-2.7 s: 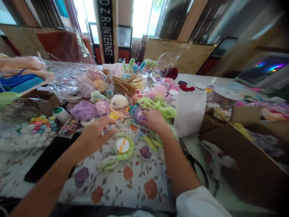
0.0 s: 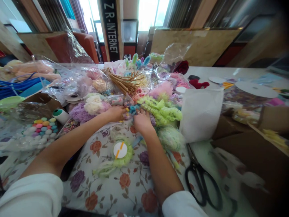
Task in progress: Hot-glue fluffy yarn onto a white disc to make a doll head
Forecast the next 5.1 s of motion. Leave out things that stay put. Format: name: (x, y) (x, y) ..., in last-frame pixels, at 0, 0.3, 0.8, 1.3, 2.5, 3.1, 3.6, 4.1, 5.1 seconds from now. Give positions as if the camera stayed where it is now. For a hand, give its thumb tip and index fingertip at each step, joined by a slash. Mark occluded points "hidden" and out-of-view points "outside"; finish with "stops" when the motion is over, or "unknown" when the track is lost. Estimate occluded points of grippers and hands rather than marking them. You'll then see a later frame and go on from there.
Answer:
lime green fluffy yarn: (162, 109) (162, 109) (162, 109) (162, 109) (159, 105) (147, 101) (146, 91) (143, 87) (143, 87)
lavender fluffy yarn: (151, 119) (148, 119) (143, 120) (146, 120) (143, 118) (145, 125) (144, 110) (137, 86) (142, 88)
golden yellow yarn bundle: (114, 115) (113, 113) (123, 116) stops
left hand: (125, 116)/(128, 112) (113, 105)/(116, 104) (133, 116)/(138, 113) (129, 102)/(132, 103) (148, 102)/(150, 102) (151, 126)/(160, 115) (138, 97)/(141, 95) (131, 81)/(132, 80) (133, 80)/(132, 78)
right hand: (135, 120)/(134, 117) (140, 118)/(139, 117) (147, 115)/(143, 114) (148, 113)/(146, 114) (182, 108)/(176, 106) (170, 113)/(165, 111) (166, 115)/(162, 112) (164, 115)/(160, 117) (163, 114)/(160, 114)

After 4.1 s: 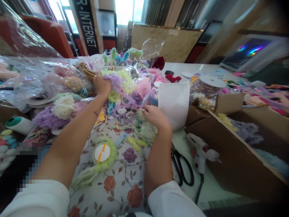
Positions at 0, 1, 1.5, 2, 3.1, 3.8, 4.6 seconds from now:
wide white ribbon roll: (174, 104) (174, 104) (174, 104) (178, 100) (193, 102) (191, 99) (190, 98)
lime green fluffy yarn: (122, 83) (122, 83) (124, 89) stops
lavender fluffy yarn: (116, 83) (119, 84) (131, 111) (130, 118) stops
left hand: (107, 77)/(109, 76) (109, 76)/(108, 74) (134, 107)/(144, 94) (152, 105)/(159, 93) (157, 101)/(161, 94) (144, 102)/(146, 101) (162, 121)/(167, 107)
right hand: (143, 110)/(141, 112) (142, 109)/(140, 109) (144, 107)/(141, 106) (169, 105)/(184, 89) (182, 107)/(205, 92) (179, 106)/(198, 92) (179, 106)/(198, 92)

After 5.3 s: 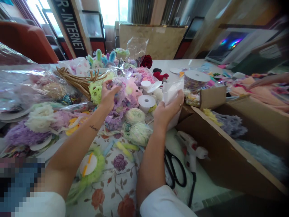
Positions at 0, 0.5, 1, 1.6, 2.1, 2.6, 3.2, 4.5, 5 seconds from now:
wide white ribbon roll: (173, 99) (174, 96) (172, 97) (163, 102) (160, 106) stops
lavender fluffy yarn: (117, 105) (110, 117) stops
pale yellow fuzzy strip: (124, 149) (124, 149) (124, 149) (124, 149) (124, 149) (124, 149) (108, 183) (120, 152) (120, 152)
light blue fuzzy strip: (108, 147) (108, 147) (108, 147) (108, 147) (108, 147) (108, 147) (108, 147) (137, 155) (140, 156)
left hand: (119, 87)/(113, 79) (148, 100)/(147, 87) (153, 105)/(151, 92) (124, 104)/(126, 98) (71, 149)/(76, 149) (79, 157)/(82, 151) (110, 179)/(106, 176) (105, 146)/(112, 147) (72, 159)/(74, 157)
right hand: (163, 103)/(179, 89) (163, 104)/(180, 89) (163, 103)/(178, 90) (151, 101)/(169, 89) (113, 119)/(112, 107) (129, 158)/(131, 159) (113, 191)/(115, 188) (143, 163)/(141, 163) (117, 175)/(116, 167)

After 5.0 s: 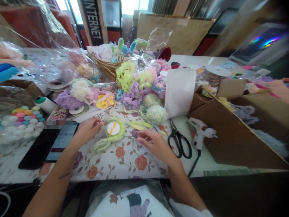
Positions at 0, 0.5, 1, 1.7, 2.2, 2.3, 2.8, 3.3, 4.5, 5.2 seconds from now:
white disc with green yarn and orange clip: (113, 128) (114, 129) (117, 118) (125, 128) (125, 129) (119, 125) (116, 121) (114, 119) stops
white hot glue gun: (201, 131) (201, 131) (201, 131) (201, 131) (201, 131) (201, 131) (203, 131) (177, 133) (131, 132) (132, 132)
left hand: (104, 123)/(102, 124) (118, 127)/(111, 127) (119, 117)/(108, 104) (125, 131)/(127, 121) (125, 127)/(121, 116) (120, 123)/(115, 112) (117, 121)/(111, 111) (113, 121)/(112, 111) (112, 121)/(115, 113) (111, 121)/(115, 114)
right hand: (139, 137)/(137, 134) (122, 134)/(122, 127) (124, 120)/(129, 108) (129, 118)/(129, 121) (137, 117)/(134, 118) (157, 118)/(153, 117) (193, 134)/(198, 140) (151, 140)/(151, 141) (121, 136)/(122, 146) (123, 137)/(124, 149)

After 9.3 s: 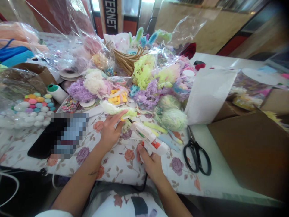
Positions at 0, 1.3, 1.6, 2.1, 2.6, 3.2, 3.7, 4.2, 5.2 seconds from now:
left hand: (124, 119)/(126, 111) (126, 120)/(125, 110) (125, 119)/(125, 111) (126, 120)/(125, 111) (126, 120)/(126, 112) (126, 120)/(126, 111) (125, 120)/(124, 110) (125, 120)/(124, 109) (124, 118)/(116, 105)
right hand: (139, 144)/(138, 155) (139, 143)/(137, 153) (140, 142)/(137, 143) (140, 142)/(139, 150) (139, 143)/(138, 152) (139, 143)/(138, 152) (139, 143)/(137, 152) (139, 143)/(139, 154) (140, 145)/(137, 147)

